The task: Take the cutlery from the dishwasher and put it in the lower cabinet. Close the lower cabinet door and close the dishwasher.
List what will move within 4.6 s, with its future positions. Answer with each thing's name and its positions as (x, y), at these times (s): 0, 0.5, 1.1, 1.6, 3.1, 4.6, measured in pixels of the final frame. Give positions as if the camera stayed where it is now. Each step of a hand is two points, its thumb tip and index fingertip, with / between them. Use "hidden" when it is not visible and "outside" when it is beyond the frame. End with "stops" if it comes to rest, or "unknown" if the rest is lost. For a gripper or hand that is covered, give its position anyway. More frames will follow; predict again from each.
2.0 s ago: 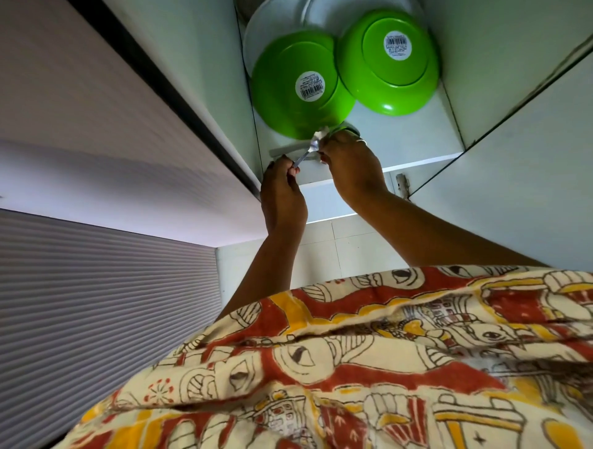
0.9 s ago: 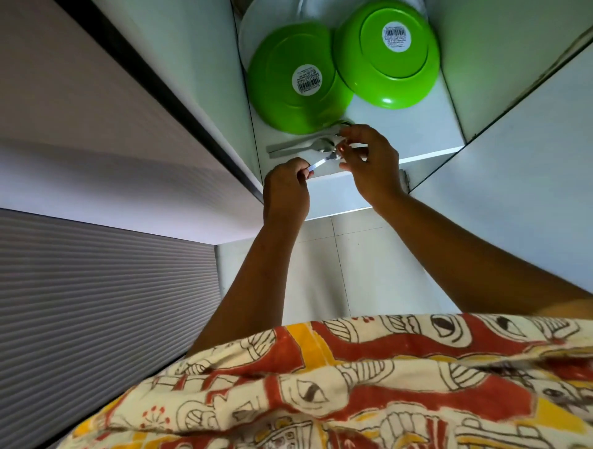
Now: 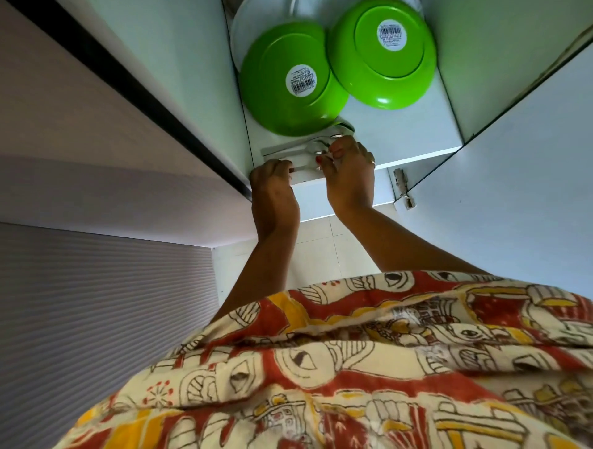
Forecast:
pale mauve cabinet door: (519, 190) (519, 190) (519, 190) (519, 190) (515, 199) (390, 109)
left hand: (282, 182)/(288, 166) (287, 185)/(288, 168) (304, 226)/(291, 199) (462, 252)/(444, 209) unknown
right hand: (323, 153)/(331, 149) (321, 153)/(330, 147) (373, 168)/(369, 165) (566, 202)/(567, 183) unknown

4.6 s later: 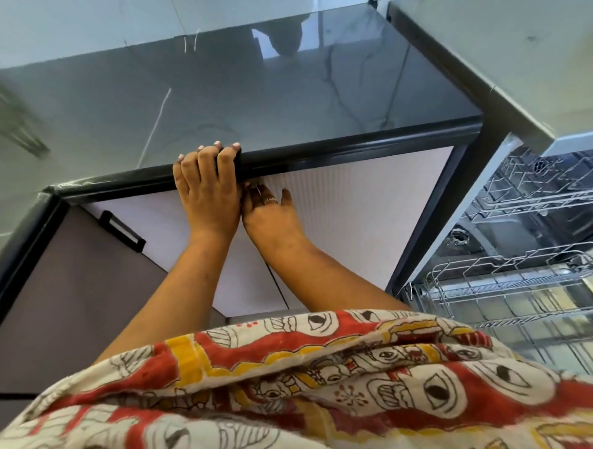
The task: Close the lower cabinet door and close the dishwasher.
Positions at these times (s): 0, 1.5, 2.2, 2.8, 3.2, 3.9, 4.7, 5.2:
pale mauve cabinet door: (347, 222) (279, 242) stops
lower wire dishwasher rack: (519, 305) (511, 338) (474, 275) (452, 235) (435, 221) (452, 229) stops
steel dishwasher door: (528, 343) (528, 343) (528, 343) (528, 343) (528, 343) (528, 343) outside outside
left hand: (229, 170)/(227, 147) outside (526, 414)/(549, 381) (476, 308)/(485, 282) (462, 288)/(471, 259) (504, 363)/(497, 332) outside outside
right hand: (257, 229)/(244, 183) outside outside (527, 267)/(537, 275) (508, 242)/(508, 250) outside outside outside

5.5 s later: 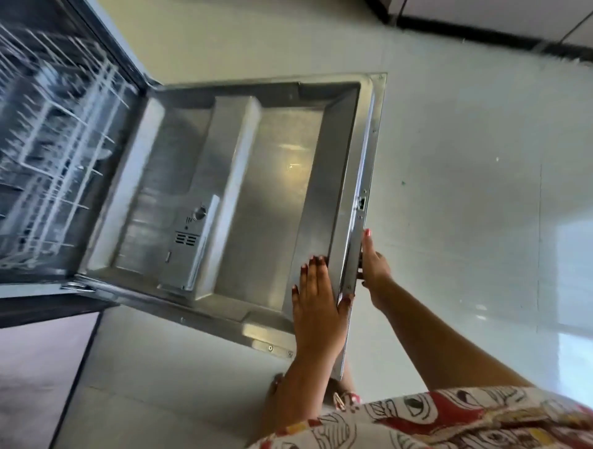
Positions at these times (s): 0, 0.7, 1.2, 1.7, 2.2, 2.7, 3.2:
steel dishwasher door: (236, 208) (138, 119) outside outside outside outside outside
left hand: (352, 287)/(318, 259) outside unknown
right hand: (367, 227)/(350, 254) (107, 101)/(146, 162) unknown

